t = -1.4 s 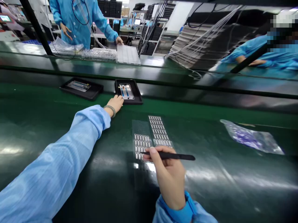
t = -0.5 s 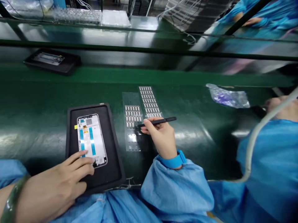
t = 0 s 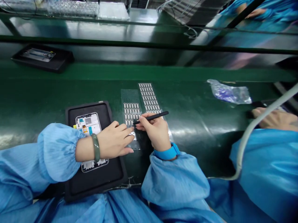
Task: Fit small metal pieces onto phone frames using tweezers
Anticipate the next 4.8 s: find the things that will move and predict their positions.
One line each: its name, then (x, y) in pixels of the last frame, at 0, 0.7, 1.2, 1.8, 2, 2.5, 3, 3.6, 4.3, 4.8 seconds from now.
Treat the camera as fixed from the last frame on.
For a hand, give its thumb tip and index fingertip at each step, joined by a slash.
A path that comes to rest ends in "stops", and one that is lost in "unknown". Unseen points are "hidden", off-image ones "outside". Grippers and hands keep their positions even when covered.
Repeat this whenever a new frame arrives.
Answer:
black tweezers: (151, 118) (135, 113) (112, 117) (110, 122) (110, 122) (110, 123) (111, 123) (111, 124) (115, 112) (107, 112)
small metal piece: hidden (117, 117) (90, 122) (89, 125) (89, 125) (89, 125) (89, 125) (89, 125) hidden hidden
left hand: (132, 151)/(131, 137) (83, 131)/(84, 119) (85, 137)/(88, 129) (86, 138)/(89, 131) (86, 138)/(89, 132) (86, 138)/(88, 131) (86, 137)/(92, 130) (86, 137)/(92, 129) (87, 136)/(92, 129) (87, 136)/(93, 127)
right hand: (138, 116)/(141, 116) (127, 109)/(129, 111) (97, 117)/(103, 118) (94, 123)/(101, 124) (95, 123)/(100, 123) (95, 123)/(100, 124) (96, 124)/(100, 125) (96, 125)/(99, 125) (100, 112)/(106, 110) (92, 117)/(97, 115)

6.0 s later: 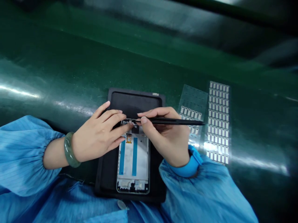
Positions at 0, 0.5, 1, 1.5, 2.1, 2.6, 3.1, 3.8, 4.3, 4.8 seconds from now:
black tweezers: (168, 121) (166, 123) (163, 122) (167, 120) (163, 121) (165, 120) (161, 119) (160, 121) (163, 118) (161, 119)
left hand: (123, 135)/(132, 125) (124, 134)/(131, 123) (124, 133)/(131, 124) (127, 142)/(132, 123) (126, 142)/(131, 124) stops
right hand: (141, 117)/(146, 115) (140, 119)/(143, 116) (140, 119)/(141, 117) (141, 117)/(145, 116) (138, 117)/(140, 115) (140, 116)/(143, 116) (136, 117)/(139, 115) (136, 119)/(137, 116) (137, 117)/(139, 115) (138, 117)/(139, 117)

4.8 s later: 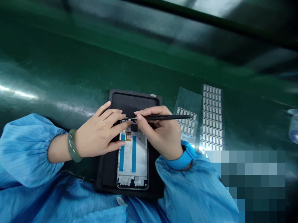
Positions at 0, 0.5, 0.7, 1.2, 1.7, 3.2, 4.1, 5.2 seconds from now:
black tweezers: (159, 117) (216, 135) (226, 147) (245, 155) (217, 145) (180, 144) (217, 146) (178, 161)
phone frame with blue strips: (133, 154) (129, 155) (129, 156) hidden (150, 153) (142, 198) (149, 210) hidden
left hand: (125, 140)/(131, 122) (120, 134)/(124, 119) (118, 127)/(124, 115) unknown
right hand: (137, 116)/(139, 115) (172, 119)/(180, 119) (179, 129)/(188, 128) (193, 130)/(203, 131) (178, 128)/(184, 127) (146, 135)/(150, 132) (176, 129)/(184, 128) (143, 142)/(150, 141)

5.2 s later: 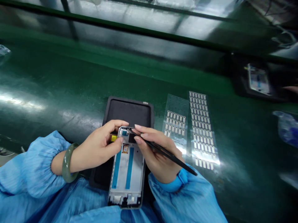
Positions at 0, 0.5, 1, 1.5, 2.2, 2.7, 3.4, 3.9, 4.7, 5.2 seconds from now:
black tweezers: (164, 152) (157, 143) (227, 147) (260, 166) (270, 180) (278, 178) (274, 181) (204, 144) (216, 146) (223, 150)
black tray: (124, 144) (124, 144) (124, 144) (119, 143) (116, 47) (85, 39) stops
phone frame with blue strips: (128, 167) (127, 168) (124, 145) (118, 141) (111, 43) (77, 35) stops
left hand: (123, 139)/(129, 125) (123, 138)/(126, 125) (120, 124)/(120, 111) (158, 148)/(142, 134) (128, 68)/(126, 60) (151, 140)/(158, 131) (155, 152)/(166, 148) (157, 155)/(168, 151) (156, 154)/(168, 149) (179, 147)/(175, 144)
right hand: (136, 140)/(139, 135) (132, 134)/(136, 131) (189, 127)/(198, 127) (225, 139)/(226, 138) (227, 151)/(243, 151) (243, 153)/(241, 151) (247, 158)/(237, 158) (188, 134)/(189, 136) (207, 137)/(201, 138) (209, 141)/(204, 139)

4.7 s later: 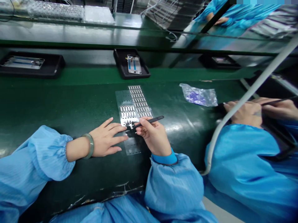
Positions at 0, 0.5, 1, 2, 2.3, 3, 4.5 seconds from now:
black tweezers: (148, 121) (149, 123) (171, 125) (154, 120) (123, 121) (108, 131) (105, 135)
black tray: (132, 64) (132, 64) (128, 62) (87, 162) (80, 161) (86, 152) (86, 152)
phone frame with blue strips: (134, 64) (134, 64) (129, 62) (92, 163) (87, 163) stops
small metal piece: (130, 126) (128, 127) hidden hidden (101, 121) (83, 130) (81, 135)
left hand: (120, 148)/(127, 138) (127, 133)/(127, 132) (123, 81)/(122, 75) outside/(78, 205) (86, 159)/(90, 138) (77, 147)/(80, 143) (78, 146)/(82, 140)
right hand: (140, 118)/(141, 119) (139, 120)/(140, 120) (163, 120)/(160, 121) (146, 118)/(147, 116) (110, 119)/(117, 119) (91, 132)/(101, 131) (89, 136)/(95, 134)

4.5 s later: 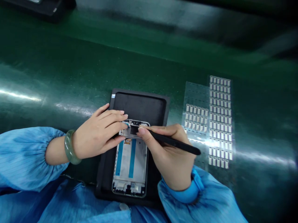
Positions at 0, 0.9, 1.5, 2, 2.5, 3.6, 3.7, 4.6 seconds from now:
black tweezers: (168, 140) (195, 128) (170, 127) (167, 126) (168, 127) (170, 127) (169, 127) (161, 127)
right hand: (141, 130)/(150, 131) (161, 117)/(173, 116) (141, 120)/(150, 120) (139, 119)/(148, 120) (140, 119)/(148, 119) (142, 118)/(149, 120) (141, 119)/(149, 119) (138, 120)/(141, 121)

